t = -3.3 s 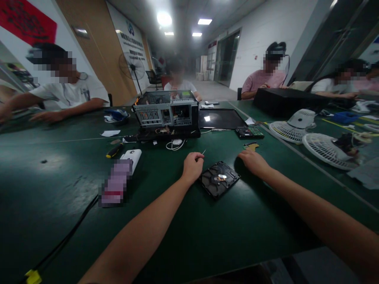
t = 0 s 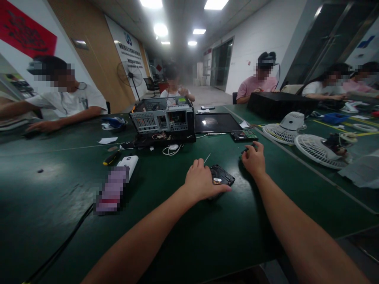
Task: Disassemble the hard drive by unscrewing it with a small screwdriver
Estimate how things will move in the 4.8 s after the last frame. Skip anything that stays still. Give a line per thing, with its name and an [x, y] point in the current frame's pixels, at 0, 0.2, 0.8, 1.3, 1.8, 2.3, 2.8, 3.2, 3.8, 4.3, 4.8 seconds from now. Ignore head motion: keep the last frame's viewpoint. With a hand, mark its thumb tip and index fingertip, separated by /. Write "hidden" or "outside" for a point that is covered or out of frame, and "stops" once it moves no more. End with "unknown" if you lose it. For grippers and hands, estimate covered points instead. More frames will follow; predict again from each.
black hard drive: [217, 180] [217, 179] [200, 185] [192, 188] stops
green circuit board: [250, 148] [249, 153] [234, 158] [220, 160] [205, 175] [199, 171] [201, 173] [202, 171] [203, 182] stops
small screwdriver with dark green handle: [205, 161] [205, 162] [191, 163] [200, 151] [203, 152] [198, 152] [193, 150] [197, 160] [196, 161] [200, 165] [200, 163]
left hand: [227, 186]/[213, 172] [228, 195]/[211, 177] [196, 200]/[192, 176] [206, 165]/[203, 160] [203, 163]/[211, 155] [199, 166]/[202, 163] [205, 158]/[203, 151] [207, 173]/[205, 170] [207, 173]/[206, 167] [205, 180]/[205, 172] [203, 179]/[204, 169]
right hand: [245, 152]/[245, 146] [246, 151]/[249, 145] [239, 158]/[234, 148] [219, 155]/[221, 152] [210, 162]/[206, 156] [205, 167]/[201, 163] [207, 169]/[208, 164] [208, 170]/[210, 161] [208, 177]/[209, 165] stops

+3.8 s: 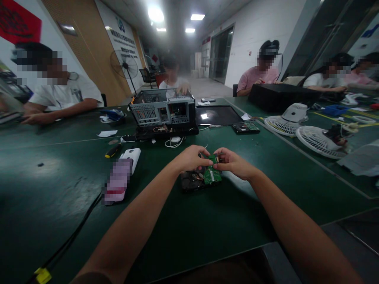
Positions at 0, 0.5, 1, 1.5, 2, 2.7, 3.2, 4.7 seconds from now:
green circuit board: [212, 170] [211, 173] [211, 173] [210, 174] [209, 174] [216, 178] [216, 178] hidden
small screwdriver with dark green handle: [202, 152] [205, 156] [205, 154] [203, 151] [203, 148] [203, 144] [223, 149] [252, 145]
left hand: [213, 164]/[211, 158] [212, 170]/[211, 163] [209, 170]/[209, 160] [208, 169]/[207, 157] [210, 174]/[205, 158] [211, 146]/[210, 142] [229, 163]/[226, 145] [212, 182]/[216, 181]
right hand: [215, 167]/[215, 156] [214, 169]/[215, 158] [213, 170]/[214, 158] [212, 170]/[211, 161] [212, 170]/[211, 159] [212, 159]/[216, 152] [222, 153]/[220, 148] [251, 145]/[255, 144]

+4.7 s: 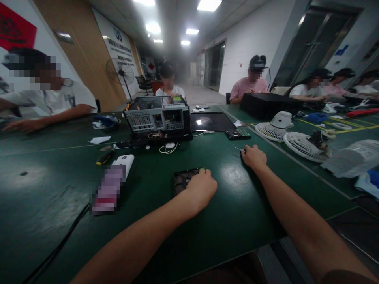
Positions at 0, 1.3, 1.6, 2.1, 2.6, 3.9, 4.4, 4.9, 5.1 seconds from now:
black hard drive: [189, 180] [189, 180] [189, 180] [189, 180] [198, 172] [202, 170] stops
small screwdriver with dark green handle: [243, 151] [232, 151] [235, 151] [254, 148] [247, 151] [228, 158] [225, 161] [227, 158] [229, 156]
left hand: [205, 187]/[208, 186] [205, 185]/[210, 182] [205, 185]/[210, 183] [208, 181]/[212, 177] [213, 181]/[216, 174] [223, 188]/[221, 175] stops
right hand: [242, 150]/[246, 149] [235, 151]/[232, 149] [240, 151]/[237, 152] [255, 151]/[253, 148] [244, 152]/[245, 151] [219, 162]/[219, 162] [216, 166]/[217, 166] [217, 162]/[219, 163] [219, 160]/[220, 161]

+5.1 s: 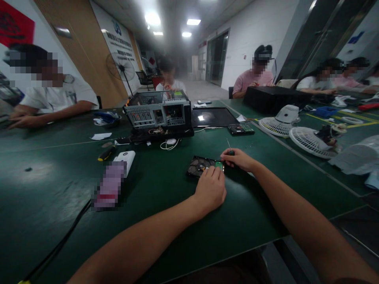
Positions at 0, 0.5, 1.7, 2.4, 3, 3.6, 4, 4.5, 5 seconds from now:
small screwdriver with dark green handle: [231, 152] [228, 154] [233, 154] [239, 151] [237, 152] [237, 152] [237, 152] [226, 147] [227, 150]
right hand: [220, 156]/[222, 157] [219, 155]/[223, 158] [230, 155]/[232, 150] [237, 150]/[246, 143] [234, 152]/[241, 141] [234, 152]/[241, 141] [233, 153]/[240, 140] [222, 147]/[224, 137] [224, 151]/[228, 138]

